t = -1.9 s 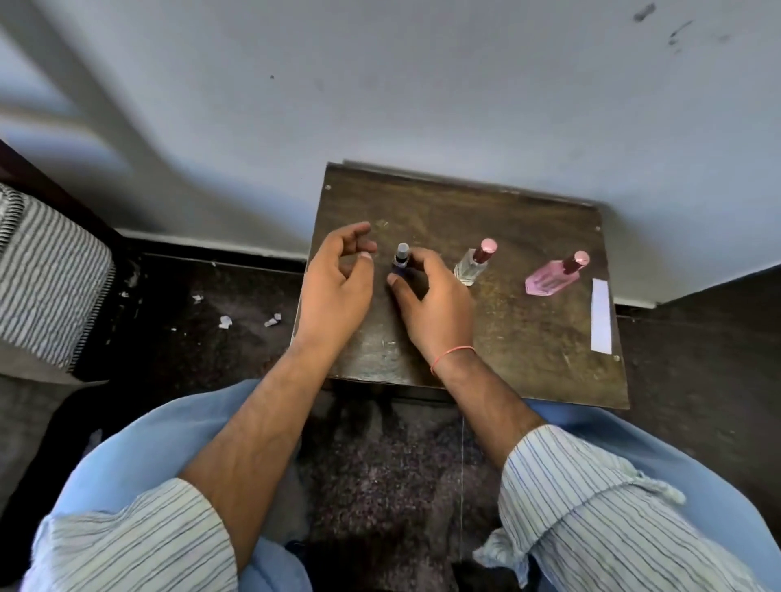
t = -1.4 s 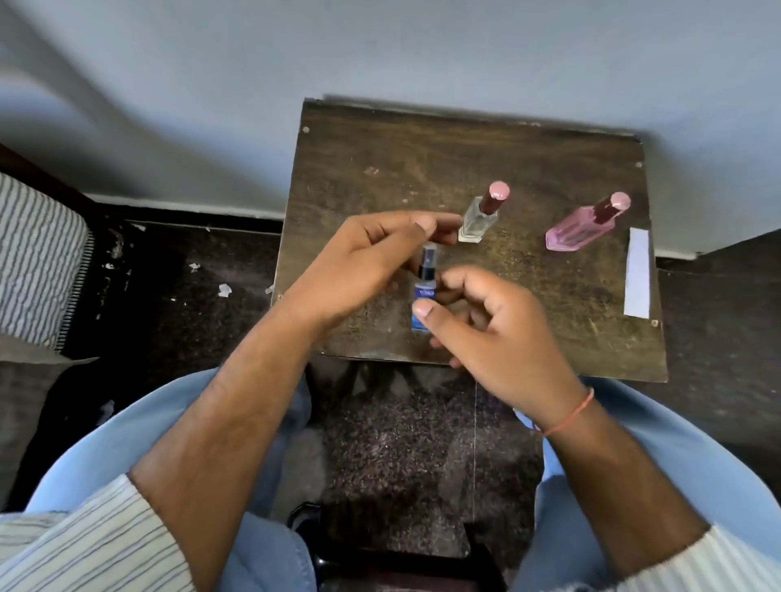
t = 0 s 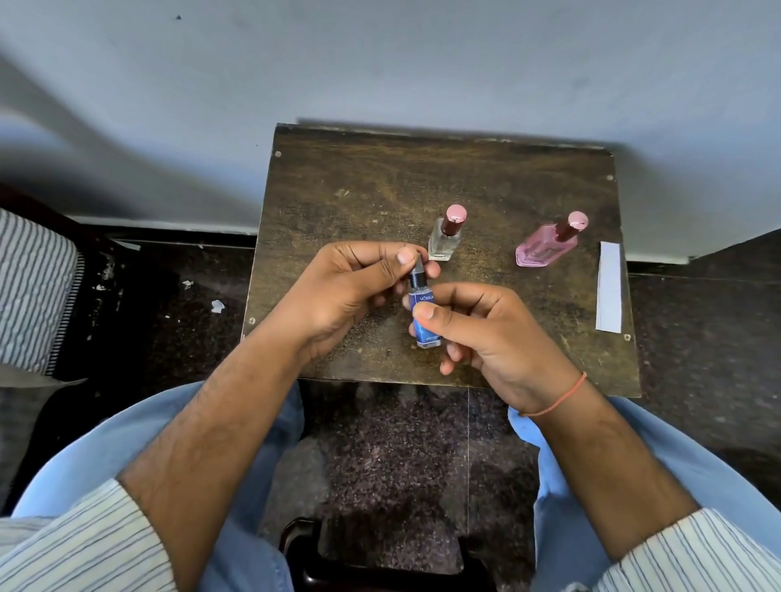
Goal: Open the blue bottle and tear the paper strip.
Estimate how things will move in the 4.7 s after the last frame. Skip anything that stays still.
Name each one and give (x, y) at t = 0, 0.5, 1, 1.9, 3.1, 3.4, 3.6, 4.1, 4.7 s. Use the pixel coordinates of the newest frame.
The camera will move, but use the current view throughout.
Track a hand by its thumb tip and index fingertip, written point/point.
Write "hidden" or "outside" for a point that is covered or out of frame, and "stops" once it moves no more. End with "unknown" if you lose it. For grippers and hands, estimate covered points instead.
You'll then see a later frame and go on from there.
small blue spray bottle: (422, 312) (421, 311) (406, 334) (432, 307) stops
small clear plastic cap: (416, 262) (418, 263) (366, 204) hidden (353, 250) stops
stack of white paper strips: (609, 287) (609, 287) (609, 287) (609, 287) (608, 286) (628, 282) (652, 228) (478, 220) (421, 220)
left hand: (407, 255)/(425, 262) (407, 254)/(429, 260) (353, 196)/(376, 207) (355, 248)/(364, 238) (363, 212)/(370, 215) (373, 213)/(379, 213) (372, 209)/(380, 212) (419, 251)/(435, 239) (399, 246)/(407, 239)
right hand: (423, 315)/(407, 308) (422, 317)/(406, 308) (400, 344)/(400, 329) (427, 324)/(429, 298) (593, 295)/(633, 275) (619, 289)/(635, 276) (639, 248)/(664, 233) (475, 249)/(494, 226) (427, 246)/(437, 223)

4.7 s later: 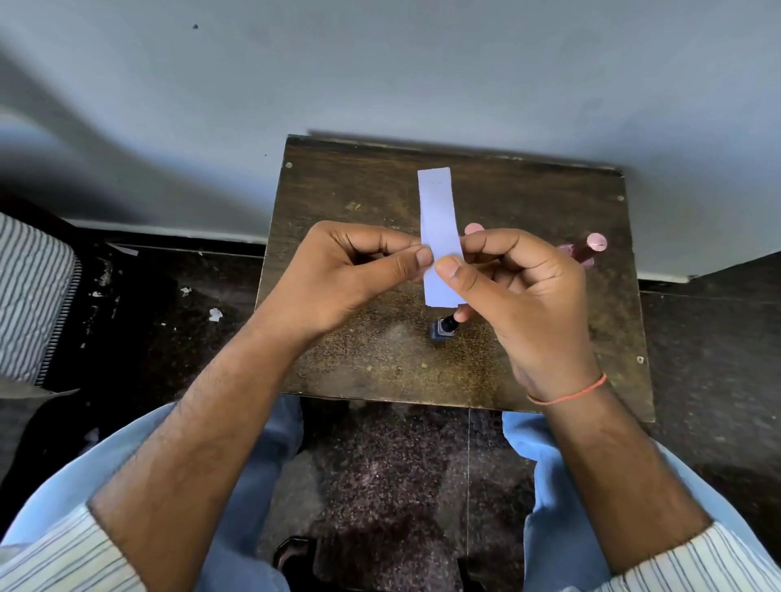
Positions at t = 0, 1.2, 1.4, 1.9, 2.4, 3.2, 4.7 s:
stack of white paper strips: (441, 238) (459, 244) (448, 248) (436, 247) (438, 261) (435, 301) (437, 304)
left hand: (416, 264)/(424, 256) (426, 262)/(440, 259) (426, 264)/(433, 251) (424, 262)/(421, 251) (419, 255)/(412, 247) (422, 258)/(414, 258) (415, 247)/(420, 216)
right hand: (448, 266)/(460, 243) (471, 261)/(473, 243) (457, 266)/(465, 242) (444, 280)/(452, 244) (447, 279)/(456, 241) (429, 283)/(432, 285) (430, 286)/(431, 272)

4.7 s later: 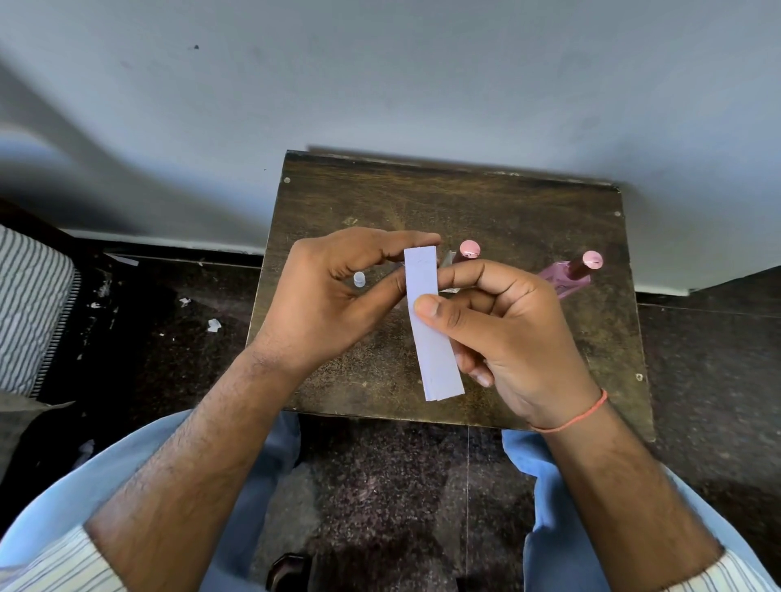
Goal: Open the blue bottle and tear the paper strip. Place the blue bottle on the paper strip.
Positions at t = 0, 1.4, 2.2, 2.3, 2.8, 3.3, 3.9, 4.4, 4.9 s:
small blue spray bottle: (440, 345) (440, 345) (440, 345) (440, 345) (440, 345) (446, 336) (474, 327) (484, 329) (489, 321)
stack of white paper strips: (431, 323) (651, 302) (614, 338) stops
single white paper strip: hidden (387, 277) (401, 280) (401, 281) (397, 287) (396, 287) (404, 292) (415, 312) (422, 328)
left hand: (410, 265)/(415, 233) (386, 246)/(394, 220) (399, 272)/(409, 236) (400, 275)/(409, 238) (396, 281)/(406, 240) (395, 282)/(405, 239) (402, 287)/(411, 242) (414, 308)/(428, 272) (420, 323)/(437, 288)
right hand: (425, 305)/(426, 290) (676, 280)/(644, 281) (616, 325)/(619, 316) (626, 313)/(634, 312) (453, 374)/(455, 317) (453, 332)/(437, 313) (475, 309)/(443, 300) (478, 283)/(457, 324) (469, 276)/(462, 320)

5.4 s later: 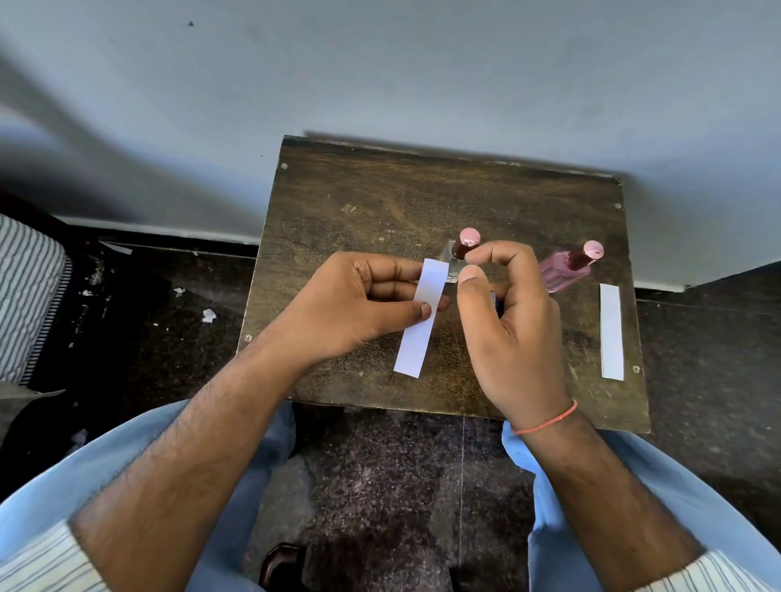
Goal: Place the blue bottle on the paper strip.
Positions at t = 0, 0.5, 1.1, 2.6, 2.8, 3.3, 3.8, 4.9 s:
small blue spray bottle: (494, 302) hidden hidden (473, 315) (472, 313) (453, 306) (420, 302) (398, 302)
single white paper strip: (421, 319) (422, 316) (420, 316) (412, 299) (403, 297) (385, 306) (355, 309) (327, 316)
left hand: (420, 314)/(437, 279) (421, 311)/(438, 276) (419, 310)/(433, 274) (408, 294)/(417, 259) (405, 292)/(406, 242) (358, 265)/(352, 239) (346, 248)/(345, 236) (340, 250)/(341, 241)
right hand: (475, 272)/(472, 265) (466, 276)/(465, 265) (458, 277)/(460, 261) (422, 302)/(444, 258) (416, 306)/(439, 257) (406, 308)/(411, 272) (381, 307)/(380, 285) (363, 310)/(365, 291)

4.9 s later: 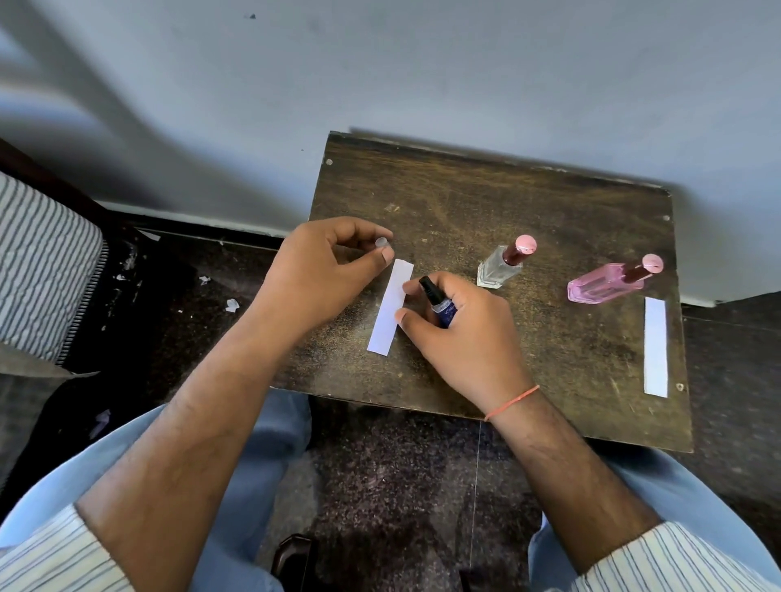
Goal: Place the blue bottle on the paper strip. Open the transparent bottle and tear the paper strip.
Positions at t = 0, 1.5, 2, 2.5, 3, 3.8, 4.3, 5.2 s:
small blue spray bottle: (441, 305) (458, 319) (409, 284) (429, 268) (411, 258) stops
small clear plastic cap: (382, 243) (442, 279) (394, 256) (446, 248) (421, 241) (412, 242) stops
single white paper strip: (390, 308) (390, 308) (390, 308) (390, 308) (391, 309) (392, 310) (405, 288) (405, 288)
left hand: (387, 250)/(388, 241) (443, 301)/(448, 289) (396, 277)/(402, 262) (384, 337)/(396, 281) (389, 340)/(397, 282) (391, 339)/(396, 281) (396, 305)/(383, 272) (509, 293)/(505, 245)
right hand: (406, 311)/(409, 293) (413, 325)/(422, 277) (415, 302)/(415, 269) (434, 278)/(437, 254) (425, 266)/(425, 244) (416, 269)/(417, 248) (413, 272)/(426, 231) (533, 299)/(547, 292)

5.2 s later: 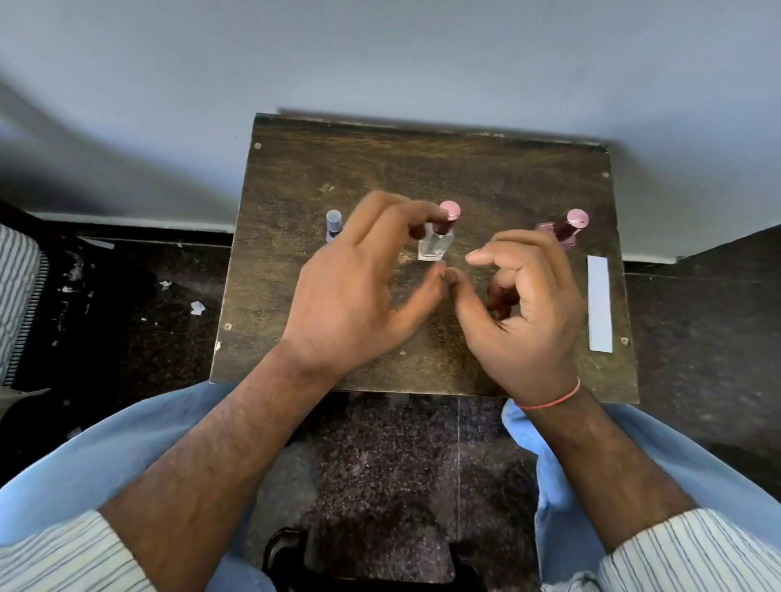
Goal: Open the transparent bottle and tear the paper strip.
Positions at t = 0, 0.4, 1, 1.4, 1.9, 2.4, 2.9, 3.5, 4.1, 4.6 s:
stack of white paper strips: (599, 304) (599, 304) (599, 304) (599, 304) (599, 304) (599, 304) (599, 304) (599, 304) (600, 304) (626, 276)
transparent glass bottle: (434, 242) (434, 242) (448, 254) (447, 261) (457, 237) (449, 244) stops
shiny pink bottle cap: (448, 215) (448, 215) (452, 215) (444, 199) (437, 284) (403, 338) (399, 334) hidden hidden hidden
left hand: (437, 261)/(429, 212) (449, 240)/(434, 184) (446, 238)/(449, 216) (439, 224)/(441, 204) (430, 299)/(434, 262) (403, 350)/(414, 325) (406, 355)/(413, 316) (477, 336)/(444, 315) (504, 327)/(473, 326) (498, 310)/(473, 322)
right hand: (466, 266)/(479, 257) (446, 286)/(478, 216) (444, 274)/(464, 220) (450, 271)/(457, 231) (452, 261)/(453, 227) (453, 258)/(457, 225) (452, 262)/(454, 222) (472, 283)/(489, 260) (587, 306)/(629, 282) (610, 282)/(627, 255)

